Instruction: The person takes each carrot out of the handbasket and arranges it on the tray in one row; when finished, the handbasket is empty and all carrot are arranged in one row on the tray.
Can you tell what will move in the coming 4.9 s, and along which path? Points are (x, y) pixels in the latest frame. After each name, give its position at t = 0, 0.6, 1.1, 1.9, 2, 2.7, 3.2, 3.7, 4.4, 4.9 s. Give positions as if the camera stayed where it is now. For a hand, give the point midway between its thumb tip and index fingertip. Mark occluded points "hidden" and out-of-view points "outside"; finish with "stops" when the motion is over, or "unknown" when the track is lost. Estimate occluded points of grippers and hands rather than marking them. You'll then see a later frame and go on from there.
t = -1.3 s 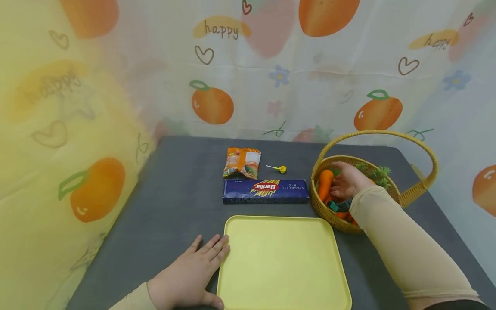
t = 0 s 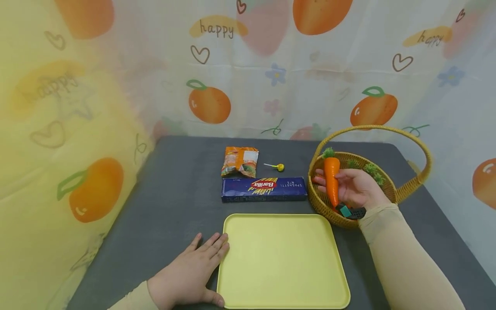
orange toy carrot: (332, 178) (308, 211) (258, 246) (230, 262) stops
orange toy carrot: (343, 191) (343, 191) (343, 191) (343, 191) (343, 191) (343, 191) (343, 191) (343, 191) (324, 186) (326, 183)
right hand: (323, 169) (297, 198) (248, 232) (245, 243) (245, 244) (314, 172) (363, 165) (363, 175) (329, 171) (317, 167)

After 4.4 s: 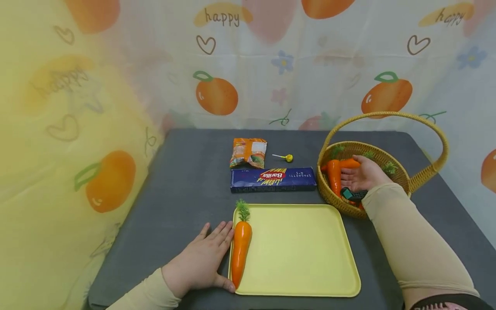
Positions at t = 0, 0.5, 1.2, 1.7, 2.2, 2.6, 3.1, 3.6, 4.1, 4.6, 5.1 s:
orange toy carrot: (334, 176) (336, 172) (352, 168) (338, 185) (308, 207) (284, 232) (273, 244) (258, 249) (264, 250) stops
right hand: (339, 161) (327, 157) (344, 145) (329, 159) (297, 180) (275, 205) (272, 216) (270, 221) (291, 199) (345, 156) (364, 163)

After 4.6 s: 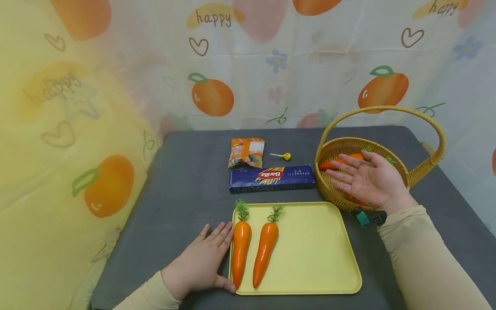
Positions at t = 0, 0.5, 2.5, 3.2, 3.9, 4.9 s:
orange toy carrot: (339, 162) (339, 162) (345, 154) (348, 150) (340, 178) (296, 242)
right hand: (342, 152) (362, 159) (353, 148) (343, 136) (329, 162) (282, 224)

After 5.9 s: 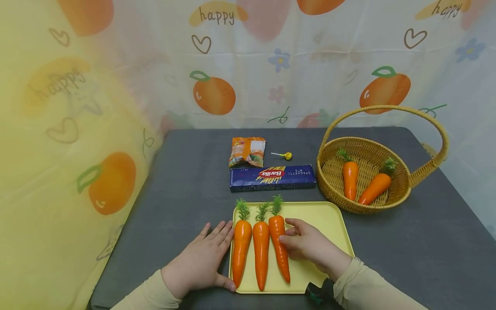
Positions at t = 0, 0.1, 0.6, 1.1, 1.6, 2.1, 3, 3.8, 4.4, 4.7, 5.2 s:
orange toy carrot: (350, 178) (350, 178) (350, 178) (350, 178) (350, 178) (350, 178) (336, 177) (333, 173) (338, 171) (346, 166) (341, 185)
right hand: (276, 228) (276, 228) (281, 217) (335, 165) (362, 143) (368, 157) (339, 159) (315, 163) (317, 160) (327, 147) (324, 161)

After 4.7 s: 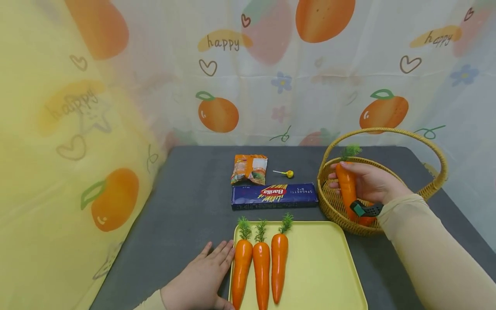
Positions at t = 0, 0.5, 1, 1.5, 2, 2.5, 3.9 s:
orange toy carrot: (347, 187) (342, 206) (323, 247) (311, 265) (301, 265) (292, 265) (294, 265)
right hand: (328, 167) (326, 181) (307, 218) (296, 235) (297, 237) (294, 238) (311, 217)

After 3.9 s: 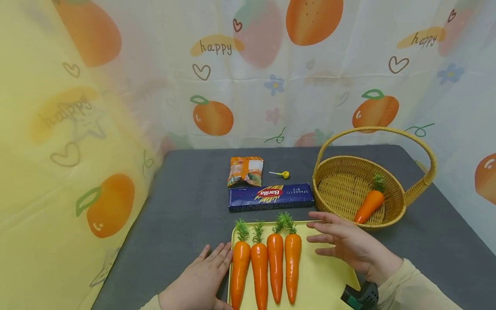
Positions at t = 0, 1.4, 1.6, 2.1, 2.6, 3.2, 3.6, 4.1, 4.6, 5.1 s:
orange toy carrot: (370, 206) (370, 206) (370, 204) (351, 196) (335, 189) (330, 186) (327, 184) (332, 180) (349, 184) (346, 219)
right hand: (307, 217) (394, 179) (388, 182) (370, 181) (350, 176) (336, 174) (316, 174) (316, 176) (330, 170) (324, 204)

